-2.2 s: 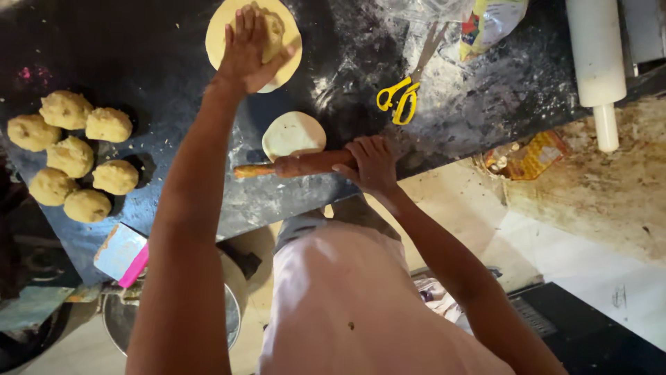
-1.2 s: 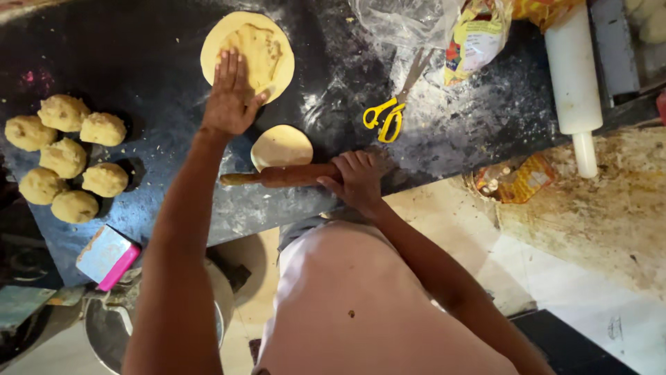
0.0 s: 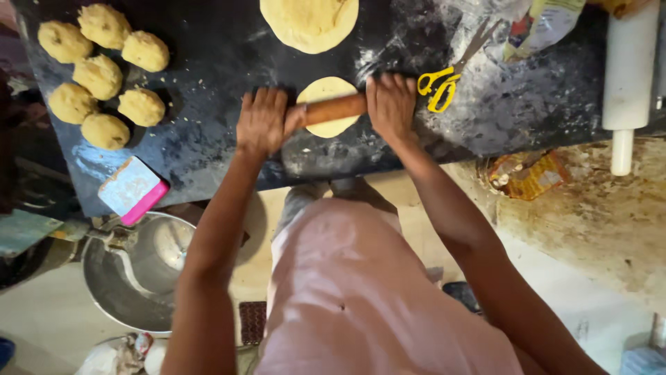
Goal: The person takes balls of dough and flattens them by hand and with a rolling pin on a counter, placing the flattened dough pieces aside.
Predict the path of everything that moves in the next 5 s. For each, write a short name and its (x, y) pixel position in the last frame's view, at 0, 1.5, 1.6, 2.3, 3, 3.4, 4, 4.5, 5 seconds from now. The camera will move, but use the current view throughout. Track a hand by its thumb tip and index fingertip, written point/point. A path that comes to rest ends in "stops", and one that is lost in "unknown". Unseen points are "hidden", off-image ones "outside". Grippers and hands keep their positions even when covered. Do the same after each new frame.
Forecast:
wooden rolling pin: (333, 109) (315, 177) (316, 179) (329, 107) (306, 149) (313, 137) (286, 111) (276, 100) (250, 99)
plain dough disc: (329, 106) (327, 107) (327, 115) (323, 111) (325, 75) outside outside outside outside
left hand: (303, 109)/(284, 100) (288, 187)/(274, 159) (289, 190)/(276, 161) (304, 110)/(279, 90) (288, 159)/(273, 132) (306, 152)/(280, 128) (284, 133)/(251, 118) (282, 86)/(265, 67) (311, 26)/outside
right hand: (370, 79)/(374, 87) (325, 94)/(329, 78) (325, 101)/(326, 87) (361, 74)/(365, 73) (343, 55)/(350, 40) outside outside outside outside

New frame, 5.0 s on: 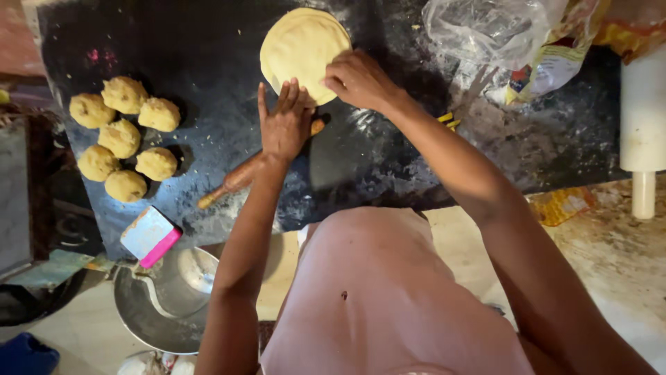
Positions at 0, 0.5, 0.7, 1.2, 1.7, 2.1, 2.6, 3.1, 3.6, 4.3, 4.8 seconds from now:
wooden rolling pin: (256, 167) (256, 167) (252, 165) (199, 80) (173, 75) stops
plain dough disc: (305, 56) (299, 58) (295, 52) (303, 57) (311, 102) (304, 97) (308, 97) (311, 99) (303, 103) (302, 105) (299, 106)
left hand: (309, 107)/(303, 84) (298, 102)/(274, 82) (289, 164)/(268, 135) (207, 71)/(173, 68) (292, 140)/(277, 117) (309, 150)/(303, 124) (305, 135)/(287, 102) (309, 139)/(292, 104) (319, 130)/(314, 96) (326, 137)/(317, 97) (333, 143)/(321, 96)
right hand: (324, 82)/(335, 80) (332, 46)/(344, 42) (328, 44)/(342, 41) (332, 52)/(341, 38) (337, 152)/(341, 143) (320, 153)/(321, 123) (292, 84)/(292, 70) (281, 78)/(278, 69) (283, 62)/(276, 64) (297, 76)/(286, 72) (294, 69)/(285, 69)

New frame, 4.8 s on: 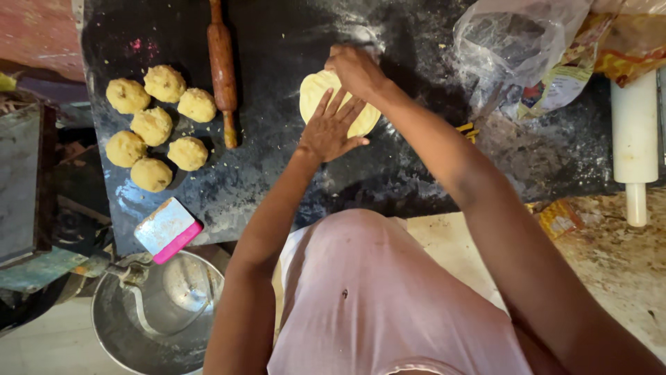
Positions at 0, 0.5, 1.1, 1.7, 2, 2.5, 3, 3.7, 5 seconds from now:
left hand: (369, 139)/(363, 96) (370, 141)/(363, 95) (372, 144)/(364, 92) (372, 143)/(363, 96) (374, 143)/(362, 95) (372, 147)/(364, 101) (373, 145)/(367, 93) (373, 148)/(367, 93) (372, 152)/(370, 98)
right hand: (338, 72)/(330, 71) (339, 65)/(329, 63) (346, 66)/(337, 64) (351, 71)/(344, 67) (359, 82)/(349, 69) (364, 87)/(355, 75) (364, 83)/(357, 72) (367, 87)/(360, 78) (370, 93)/(365, 78)

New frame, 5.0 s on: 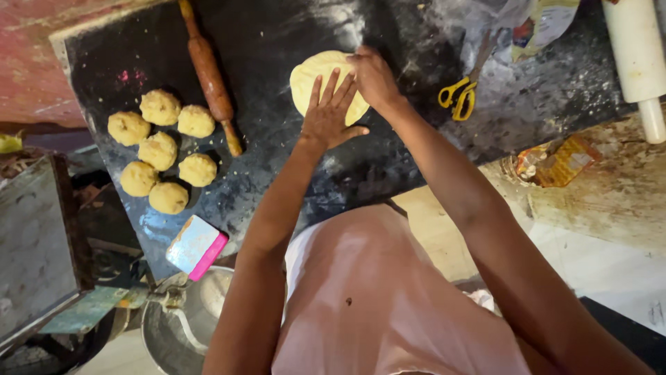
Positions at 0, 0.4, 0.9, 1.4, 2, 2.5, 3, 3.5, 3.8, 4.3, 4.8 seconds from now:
plain dough disc: (330, 89) (331, 88) (331, 89) (329, 85) (328, 83) (331, 82) (334, 85) (334, 80) (341, 85) (348, 86) (359, 97)
left hand: (369, 133)/(355, 79) (369, 135)/(356, 80) (368, 140)/(360, 80) (368, 143)/(361, 82) (367, 144)/(359, 85) (367, 144)/(365, 89) (364, 146)/(364, 93) (370, 140)/(364, 89) (368, 141)/(366, 91) (374, 138)/(370, 94) (367, 78)/(345, 52)
right hand: (356, 73)/(347, 59) (359, 64)/(353, 47) (367, 71)/(358, 58) (368, 77)/(355, 63) (366, 81)/(357, 66) (364, 73)/(363, 68) (370, 75)/(371, 56) (371, 87)/(368, 74) (374, 84)/(381, 65) (386, 99)/(383, 83) (454, 118)/(459, 104)

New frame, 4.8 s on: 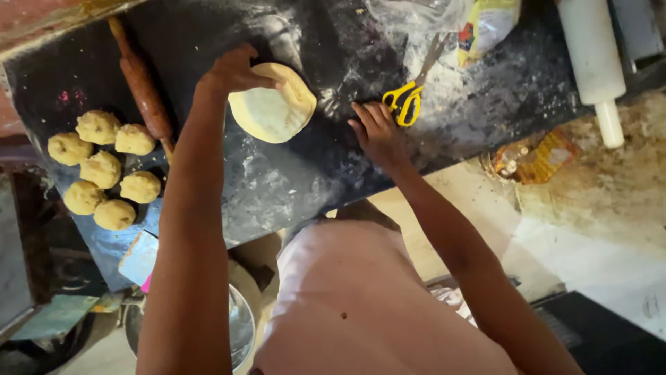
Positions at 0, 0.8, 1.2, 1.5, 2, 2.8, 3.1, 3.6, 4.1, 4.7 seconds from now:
plain dough disc: (273, 102) (267, 143) (249, 151) (244, 159) (231, 160) (230, 162) (237, 159) (243, 158) (234, 157) (230, 163)
left hand: (274, 83)/(253, 56) (257, 153)/(252, 153) (255, 169)/(240, 177) (256, 190)/(227, 189) (271, 176)/(244, 157) (271, 169)/(234, 148) (283, 170)/(245, 145) (290, 170)/(250, 144) (284, 166)/(244, 141) (275, 171)/(233, 147)
right hand: (352, 120)/(355, 104) (327, 123)/(328, 102) (243, 160)/(226, 121) (243, 156)/(230, 120) (232, 126)/(217, 115) (228, 135)/(210, 140) (227, 133)/(213, 135) (227, 122)/(213, 124) (244, 124)/(221, 130) (235, 132)/(221, 130)

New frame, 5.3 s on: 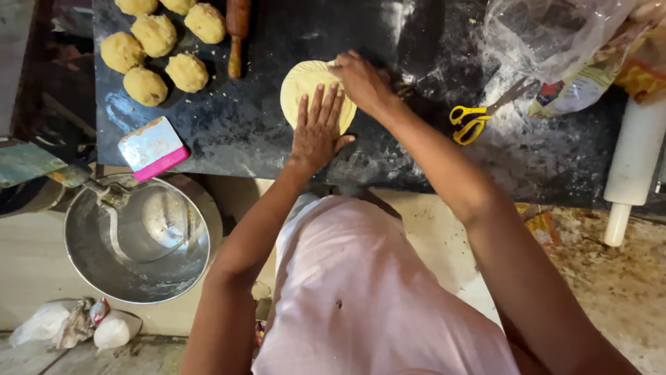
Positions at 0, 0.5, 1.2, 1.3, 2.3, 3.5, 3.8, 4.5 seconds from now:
left hand: (354, 140)/(339, 92) (350, 142)/(337, 95) (343, 148)/(336, 99) (342, 149)/(335, 101) (339, 148)/(334, 99) (338, 151)/(333, 104) (339, 153)/(333, 105) (339, 156)/(335, 111)
right hand: (347, 79)/(332, 72) (341, 74)/(332, 58) (335, 80)/(332, 66) (339, 88)/(329, 68) (346, 88)/(344, 68) (334, 107)/(332, 91) (337, 100)/(345, 79) (339, 105)/(349, 90)

